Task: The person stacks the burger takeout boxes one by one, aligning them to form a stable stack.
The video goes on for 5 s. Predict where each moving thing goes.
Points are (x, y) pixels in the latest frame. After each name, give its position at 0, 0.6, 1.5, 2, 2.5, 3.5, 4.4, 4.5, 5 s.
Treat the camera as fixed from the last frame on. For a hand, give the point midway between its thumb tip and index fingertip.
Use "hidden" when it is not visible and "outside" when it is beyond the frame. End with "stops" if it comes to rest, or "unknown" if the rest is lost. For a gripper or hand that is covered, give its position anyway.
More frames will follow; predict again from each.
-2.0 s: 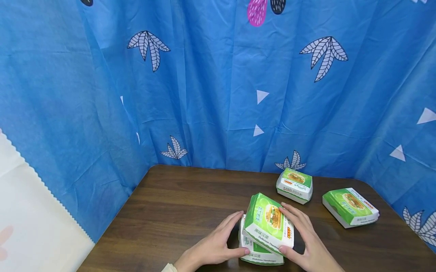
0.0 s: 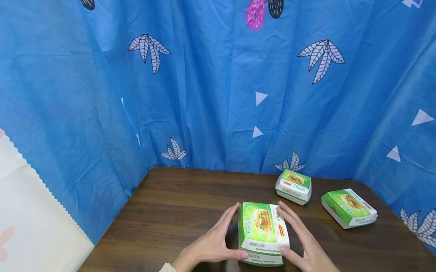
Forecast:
right hand: (279, 229) (285, 225) (297, 214) (305, 208) (315, 205) (331, 207) (346, 206) (348, 206) (354, 204)

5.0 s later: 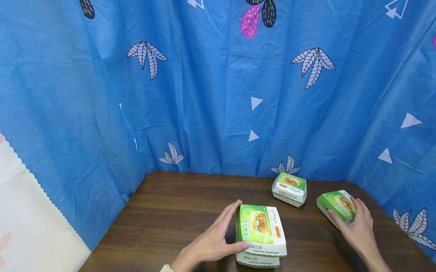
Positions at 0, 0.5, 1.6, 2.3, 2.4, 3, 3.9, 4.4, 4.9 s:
green and white burger box: (341, 209) (341, 209) hidden (341, 209) (341, 209) (342, 210) (339, 204) (335, 200) (332, 196)

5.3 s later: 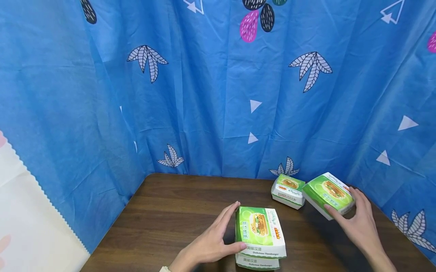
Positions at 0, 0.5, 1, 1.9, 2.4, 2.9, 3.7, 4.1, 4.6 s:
green and white burger box: (328, 196) (325, 195) (322, 194) (310, 194) (302, 194) (296, 196) (285, 199) (279, 200) (270, 207)
right hand: (344, 198) (339, 197) (337, 197) (325, 197) (318, 198) (311, 200) (301, 203) (296, 204) (286, 209)

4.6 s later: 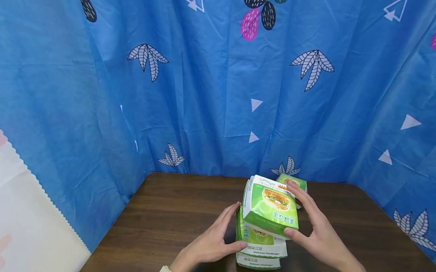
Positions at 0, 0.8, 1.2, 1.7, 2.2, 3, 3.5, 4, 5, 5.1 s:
green and white burger box: (270, 206) (265, 215) stops
right hand: (287, 209) (280, 215) (281, 214) (280, 214) (278, 214) (279, 214) (288, 201) (298, 189) (304, 196) (305, 196)

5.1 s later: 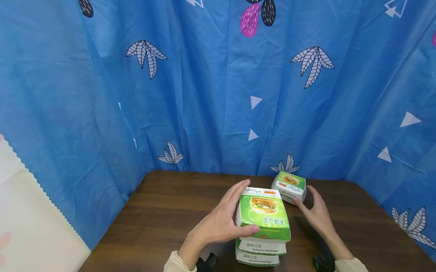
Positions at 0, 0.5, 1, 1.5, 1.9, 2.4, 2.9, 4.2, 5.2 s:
green and white burger box: (289, 187) (289, 187) (289, 188) (289, 187) (288, 188) (284, 189) (281, 191) (280, 192) (284, 187)
right hand: (304, 194) (303, 194) (301, 194) (296, 193) (297, 193) (295, 195) (291, 199) (291, 203) (296, 194)

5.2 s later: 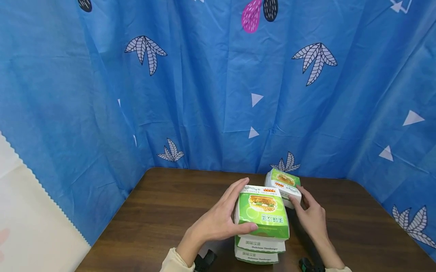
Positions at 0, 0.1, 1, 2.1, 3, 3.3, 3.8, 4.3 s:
green and white burger box: (283, 186) (284, 184) (290, 172) (291, 164) (281, 175) (273, 183) (268, 189) (267, 194)
right hand: (296, 192) (296, 191) (305, 180) (310, 175) (304, 186) (297, 192) (292, 200) (289, 204)

